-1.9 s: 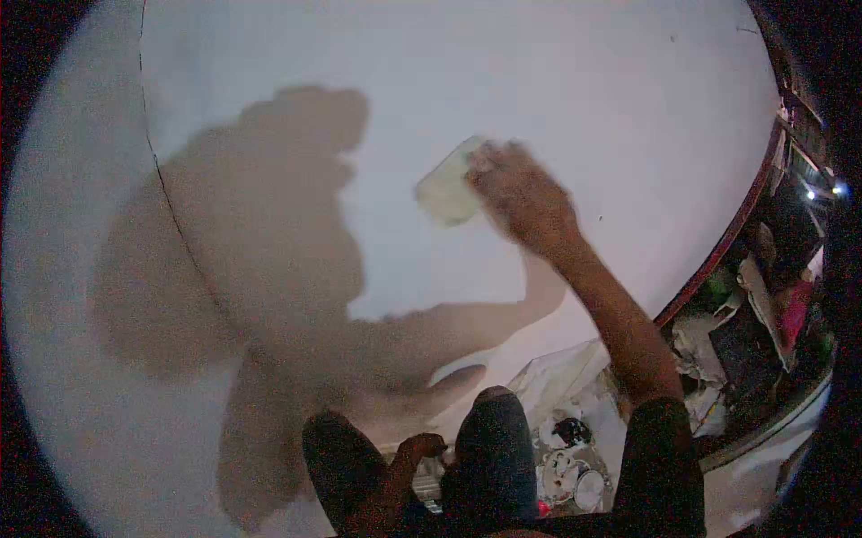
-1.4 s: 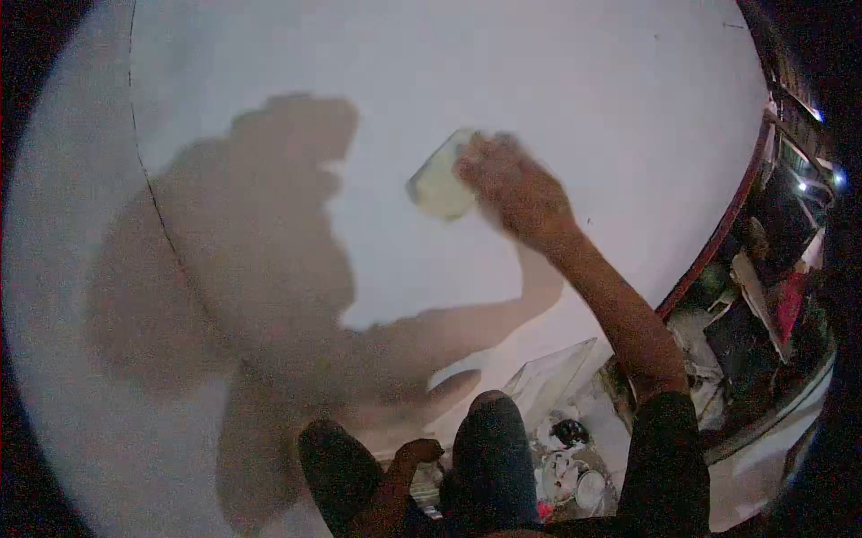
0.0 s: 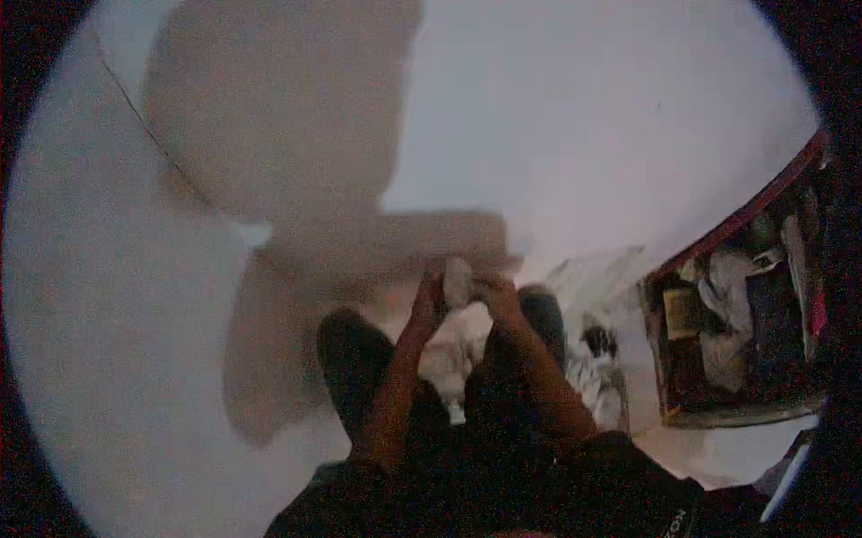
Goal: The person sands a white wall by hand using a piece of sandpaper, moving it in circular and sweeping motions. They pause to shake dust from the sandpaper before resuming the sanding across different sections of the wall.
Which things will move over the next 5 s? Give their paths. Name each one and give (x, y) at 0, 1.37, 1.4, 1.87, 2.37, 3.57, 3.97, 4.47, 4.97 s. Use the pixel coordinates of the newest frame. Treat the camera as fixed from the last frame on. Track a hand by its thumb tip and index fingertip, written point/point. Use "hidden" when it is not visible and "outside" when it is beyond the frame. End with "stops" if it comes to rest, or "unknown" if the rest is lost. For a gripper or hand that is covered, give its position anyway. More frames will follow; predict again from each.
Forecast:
pale folded sandpaper: (458, 282) (534, 253) (553, 235) outside (576, 37) (696, 16) outside hidden hidden
left hand: (458, 290)/(450, 258) (468, 287)/(473, 289) (469, 287)/(475, 290) (469, 342)/(461, 332) (475, 327)/(471, 321) unknown
right hand: (471, 283)/(468, 279) (561, 243)/(552, 232) (581, 232)/(573, 221) (572, 21)/outside (585, 67)/(575, 30) (664, 18)/(679, 4) outside unknown

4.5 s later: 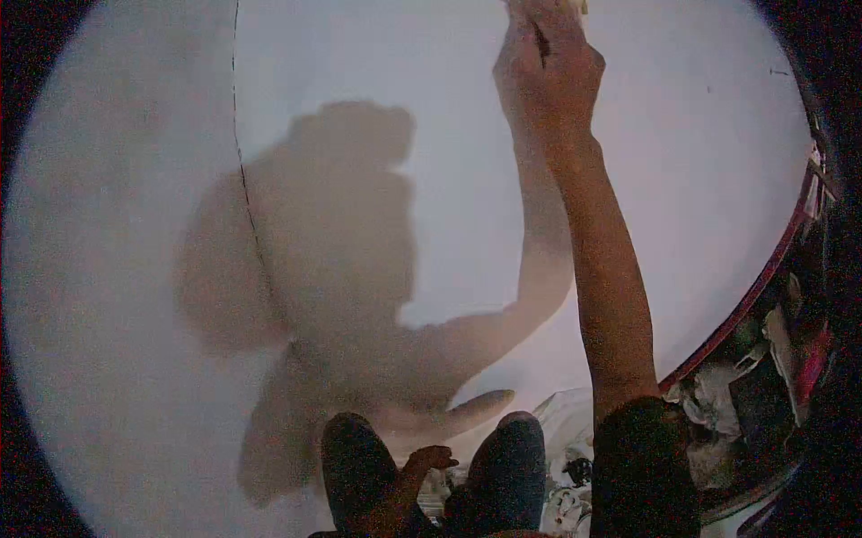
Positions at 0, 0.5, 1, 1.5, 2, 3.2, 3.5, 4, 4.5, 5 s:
pale folded sandpaper: (571, 5) (403, 31) (408, 84) (511, 102) (620, 178) (525, 201) (648, 172) (651, 164) (618, 176) (584, 172)
left hand: (455, 462)/(446, 457) (453, 461)/(441, 460) (460, 459)/(446, 458) (461, 460)/(449, 456) (457, 463)/(447, 456) (462, 451)/(455, 441) (458, 452)/(452, 447) stops
right hand: (503, 34)/(497, 2) (400, 91)/(376, 53) (442, 116)/(415, 82) (530, 141)/(515, 103) (602, 219)/(611, 188) (538, 232)/(538, 197) (617, 200)/(636, 173) (614, 198)/(630, 169) (592, 227)/(590, 192) (568, 223)/(568, 186)

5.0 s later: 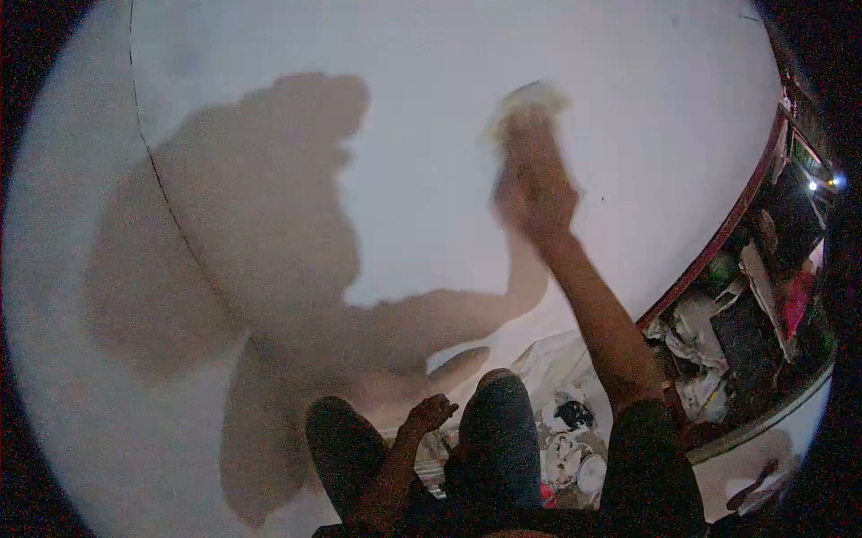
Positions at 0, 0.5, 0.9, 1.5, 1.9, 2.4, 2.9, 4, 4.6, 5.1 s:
pale folded sandpaper: (528, 108) (555, 84) (605, 84) (426, 169) (555, 96) (541, 138) (506, 158) (533, 192) (531, 211) (511, 196)
left hand: (457, 406)/(443, 406) (450, 406)/(437, 407) (452, 417)/(440, 415) (451, 422)/(436, 421) (447, 417)/(434, 417) (446, 418)/(435, 415) (443, 419)/(432, 422) (466, 414)/(457, 416) stops
right hand: (517, 159)/(513, 122) (533, 136)/(538, 97) (567, 121)/(579, 89) (465, 203)/(445, 161) (529, 148)/(533, 111) (522, 194)/(520, 157) (503, 218)/(495, 175) (523, 243)/(519, 202) (526, 240)/(525, 206) (516, 231)/(510, 197)

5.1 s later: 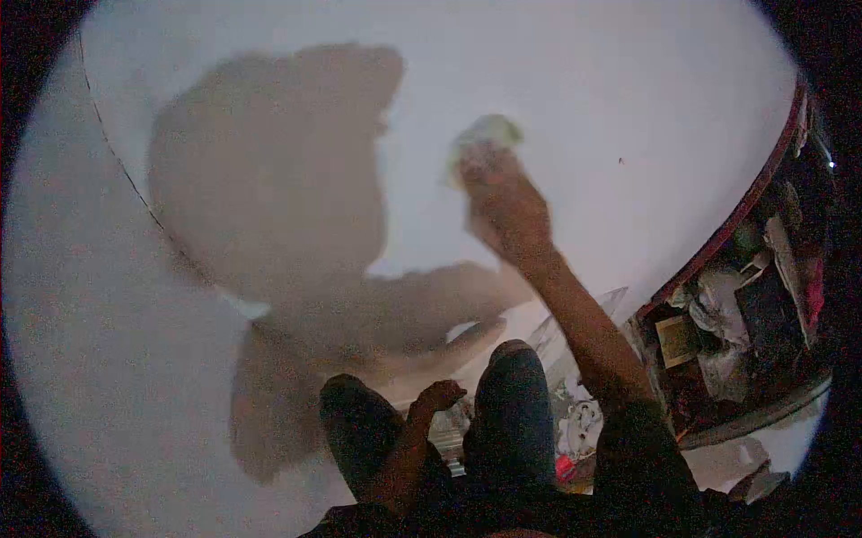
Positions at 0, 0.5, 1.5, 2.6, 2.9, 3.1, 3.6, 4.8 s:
pale folded sandpaper: (483, 143) (419, 197) (260, 281) (228, 166) (367, 33) (250, 182) (351, 200) (335, 30)
left hand: (465, 387)/(457, 392) (462, 389)/(457, 385) (281, 286)/(251, 258) (248, 146)/(208, 112) (373, 65)/outside (265, 160)/(215, 116) (339, 207)/(315, 149) (326, 65)/(308, 4)
right hand: (495, 183)/(480, 143) (425, 248)/(405, 213) (446, 352)/(434, 348) (434, 373)/(427, 366) (431, 372)/(423, 366) (425, 377)/(416, 371) (424, 374)/(417, 366) (439, 370)/(431, 360)

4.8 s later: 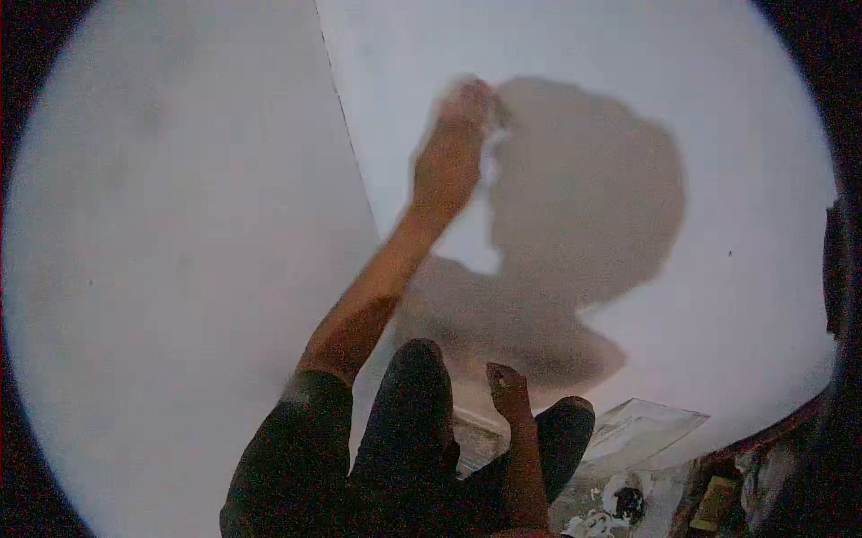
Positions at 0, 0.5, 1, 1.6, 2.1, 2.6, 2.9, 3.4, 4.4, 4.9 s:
pale folded sandpaper: (482, 105) (411, 102) (345, 82) (398, 82) (428, 74) (436, 89) (401, 137) (406, 159) (375, 152) (367, 156)
left hand: (475, 125)/(467, 84) (411, 117)/(404, 81) (344, 83)/(335, 65) (428, 101)/(422, 69) (458, 98)/(448, 62) (459, 122)/(455, 85) (426, 152)/(412, 124) (430, 175)/(416, 147) (407, 170)/(397, 144) (387, 171)/(374, 149)
right hand: (491, 373)/(491, 363) (489, 373)/(489, 366) (491, 372)/(490, 365) (489, 371)/(489, 365) (481, 369)/(484, 360) (479, 368)/(479, 360) (481, 369)/(482, 361) (480, 365)/(481, 359) (477, 360)/(477, 355) (474, 361)/(474, 355)

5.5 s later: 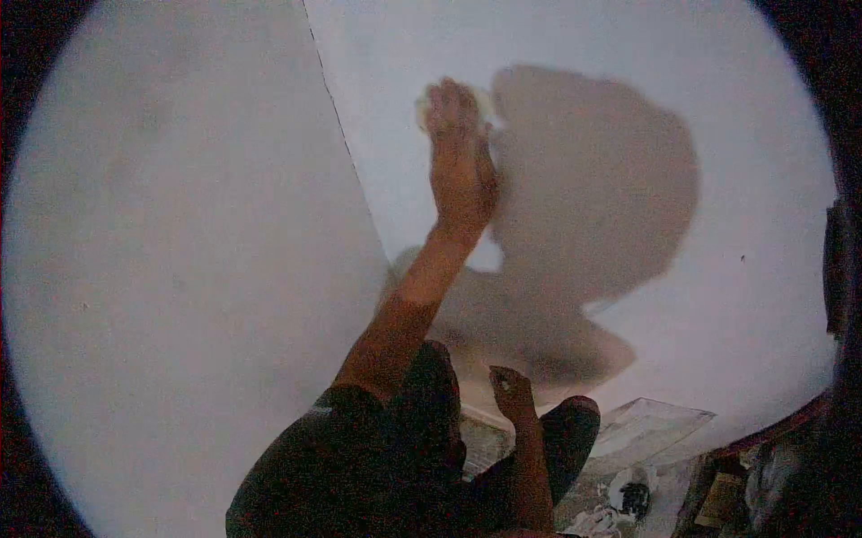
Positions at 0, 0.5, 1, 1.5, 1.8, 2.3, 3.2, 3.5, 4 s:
pale folded sandpaper: (454, 108) (400, 66) (393, 141) (484, 312) (502, 370) (628, 328) (700, 85) (737, 157) (735, 129)
left hand: (478, 142)/(465, 106) (432, 87)/(416, 50) (422, 154)/(407, 126) (475, 320)/(488, 301) (491, 358)/(495, 351) (496, 362)/(505, 369) (499, 427)/(499, 424) (506, 418)/(505, 421) (506, 418)/(502, 418)
right hand: (493, 375)/(493, 368) (492, 373)/(492, 365) (494, 374)/(494, 366) (494, 374)/(495, 366) (523, 365)/(525, 359) (628, 338)/(638, 329) (693, 120)/(706, 92) (719, 183)/(735, 156) (712, 154)/(728, 128)

